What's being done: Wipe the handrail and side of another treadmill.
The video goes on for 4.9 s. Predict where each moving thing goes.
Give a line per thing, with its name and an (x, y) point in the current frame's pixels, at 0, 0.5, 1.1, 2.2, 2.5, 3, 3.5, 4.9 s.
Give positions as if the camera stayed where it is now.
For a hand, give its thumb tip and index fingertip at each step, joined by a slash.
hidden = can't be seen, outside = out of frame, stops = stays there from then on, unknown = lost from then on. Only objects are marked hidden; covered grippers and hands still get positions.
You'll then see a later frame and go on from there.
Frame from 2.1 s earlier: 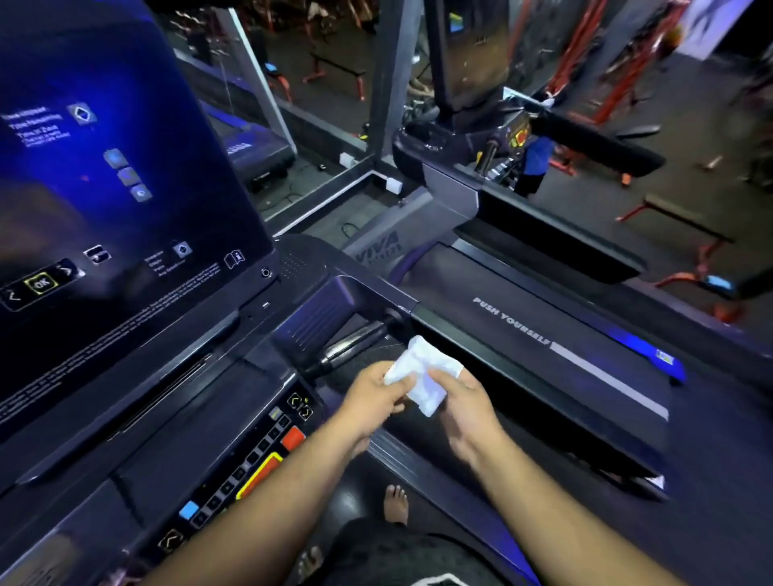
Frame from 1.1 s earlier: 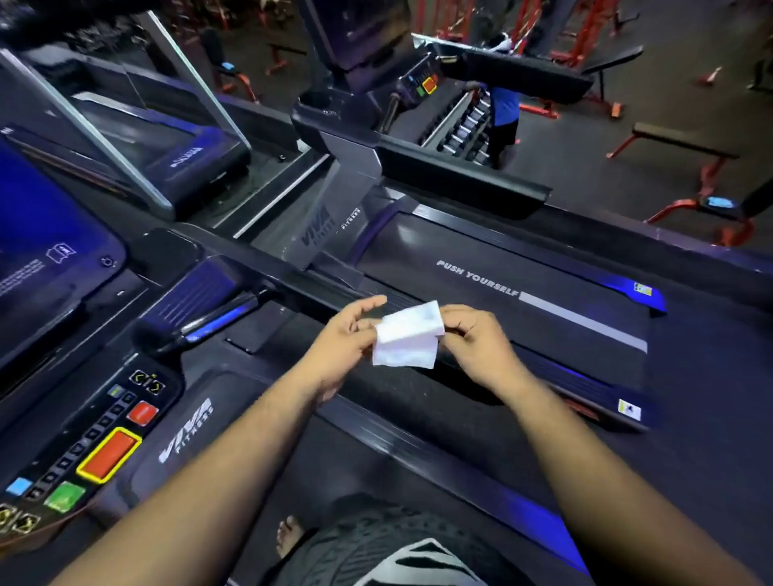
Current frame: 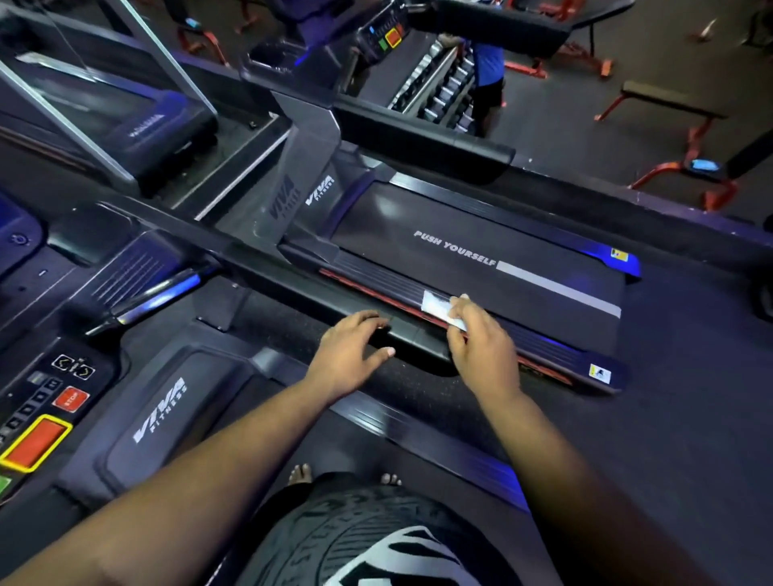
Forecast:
white cleaning wipe: (443, 311) (378, 317) (350, 307) (318, 293) (233, 255) (247, 264) (257, 273) (272, 289)
left hand: (392, 347)/(385, 318) (349, 355)/(343, 298) (305, 336)/(301, 280) (231, 306)/(227, 252) (208, 303)/(199, 252) (213, 308)/(202, 251) (192, 302)/(200, 254) (192, 302)/(201, 253)
right hand: (455, 330)/(453, 315) (369, 341)/(373, 304) (329, 352)/(343, 298) (307, 340)/(316, 288) (241, 289)/(229, 244) (273, 291)/(243, 251) (272, 303)/(252, 280) (291, 321)/(263, 300)

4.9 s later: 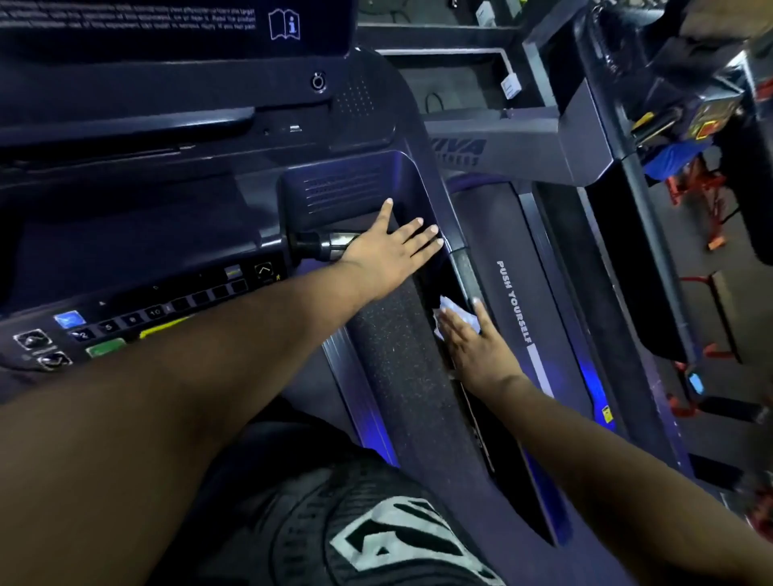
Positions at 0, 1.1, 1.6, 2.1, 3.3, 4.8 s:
white cleaning wipe: (455, 319) (486, 360) (482, 381) (497, 428) (528, 479) outside
left hand: (384, 269)/(438, 238) (414, 340)/(472, 302) (421, 340)/(479, 311) (430, 376)/(492, 349) (464, 449)/(522, 423) outside
right hand: (448, 364)/(438, 319) (468, 406)/(471, 358) (480, 421)/(465, 381) (499, 464)/(479, 430) (524, 522)/(512, 481) outside

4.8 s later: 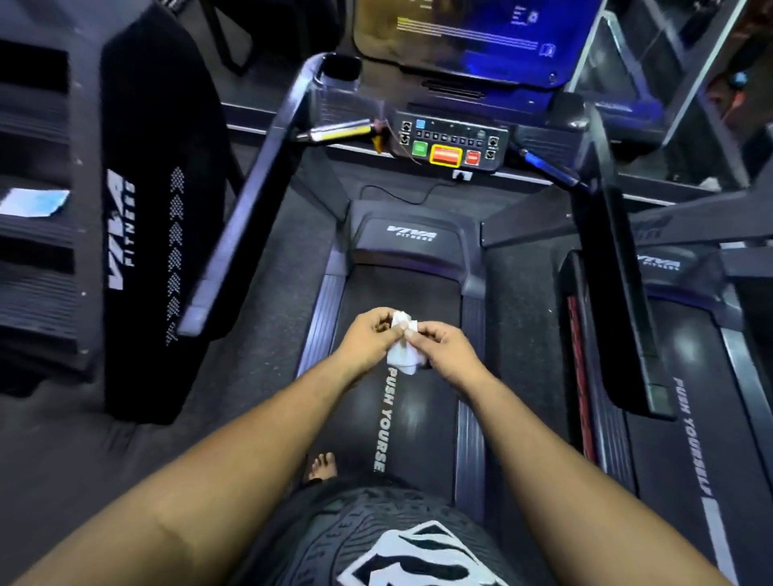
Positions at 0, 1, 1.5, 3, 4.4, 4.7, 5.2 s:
white cleaning wipe: (405, 343) (241, 279) (257, 203) (252, 255) (646, 376) (693, 370) (699, 348)
left hand: (403, 330)/(405, 324) (199, 297)/(203, 275) (230, 248)/(223, 222) (241, 252)/(226, 229) (618, 373)/(617, 374) (667, 374)/(660, 366) (671, 366)/(656, 328)
right hand: (407, 334)/(401, 334) (217, 284)/(244, 285) (240, 197)/(262, 204) (262, 258)/(250, 251) (641, 381)/(647, 372) (697, 374)/(711, 383) (701, 354)/(703, 357)

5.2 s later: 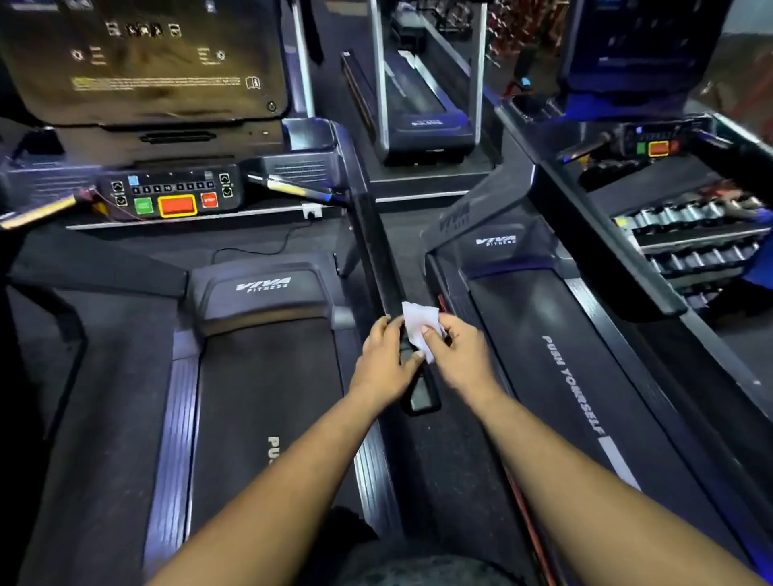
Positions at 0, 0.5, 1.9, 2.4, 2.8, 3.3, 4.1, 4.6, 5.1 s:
white cleaning wipe: (422, 329) (458, 371) (443, 379) (444, 372) (446, 363) (447, 351) (436, 340) (436, 318) (428, 309)
left hand: (420, 353)/(404, 318) (439, 370)/(413, 348) (424, 361)/(393, 333) (412, 358)/(388, 338) (419, 357)/(389, 334) (410, 355)/(387, 331) (415, 352)/(387, 332) (418, 332)/(388, 313) (417, 334)/(389, 313)
right hand: (429, 332)/(424, 337) (466, 366)/(455, 355) (456, 434)/(427, 373) (466, 424)/(423, 371) (469, 395)/(421, 357) (473, 393)/(424, 339) (455, 390)/(420, 332) (457, 344)/(411, 308) (441, 325)/(407, 301)

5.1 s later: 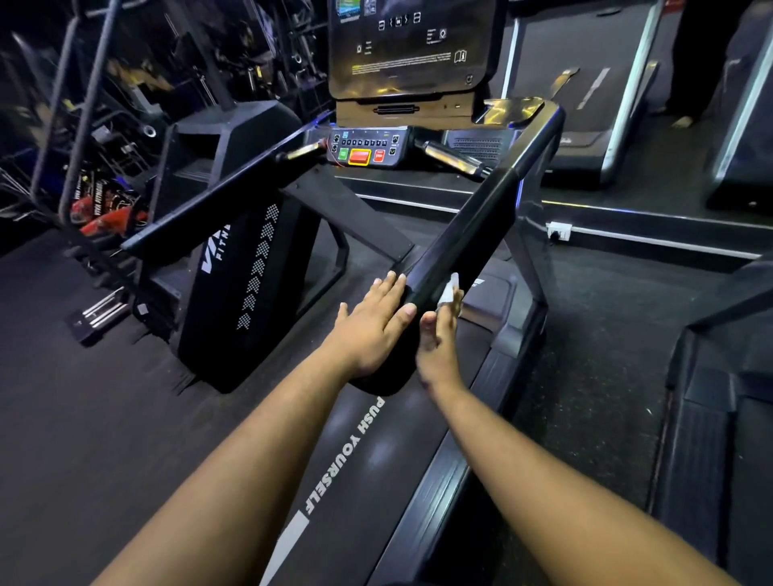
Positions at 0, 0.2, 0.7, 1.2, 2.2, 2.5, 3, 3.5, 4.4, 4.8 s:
white cleaning wipe: (449, 294) (425, 318) (440, 269) (458, 251) (478, 264) (477, 233) (487, 214) (506, 185) (500, 213) (509, 178)
left hand: (408, 306)/(403, 275) (408, 306)/(402, 275) (408, 304)/(403, 275) (424, 295)/(418, 262) (418, 293)/(422, 256) (438, 277)/(443, 241) (441, 271)/(447, 237) (460, 247)/(467, 210) (464, 243)/(466, 212) (478, 226)/(474, 205)
right hand: (426, 304)/(448, 282) (390, 346)/(421, 311) (419, 289)/(446, 260) (436, 274)/(460, 246) (457, 272)/(472, 266) (458, 249)/(476, 233) (474, 225)/(491, 210) (495, 195)/(505, 184) (475, 233)/(491, 216) (497, 216)/(490, 176)

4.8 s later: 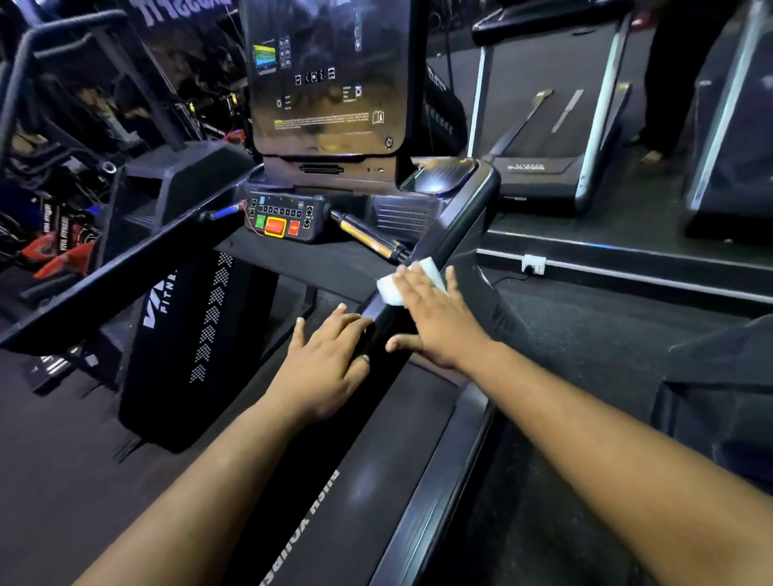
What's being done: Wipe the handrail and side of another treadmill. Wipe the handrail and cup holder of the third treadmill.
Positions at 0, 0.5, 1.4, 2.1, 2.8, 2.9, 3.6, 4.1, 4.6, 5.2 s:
white cleaning wipe: (409, 283) (410, 264) (479, 219) (423, 285) (482, 412) (509, 460) outside hidden hidden hidden
left hand: (364, 353)/(368, 316) (399, 321)/(386, 276) (411, 313)/(403, 261) (410, 303)/(407, 262) (492, 430)/(460, 426) (504, 465)/(481, 464) outside unknown
right hand: (385, 343)/(395, 272) (411, 325)/(392, 268) (458, 228)/(479, 221) (423, 305)/(426, 284) (500, 394)/(478, 382) (533, 444)/(489, 434) outside unknown

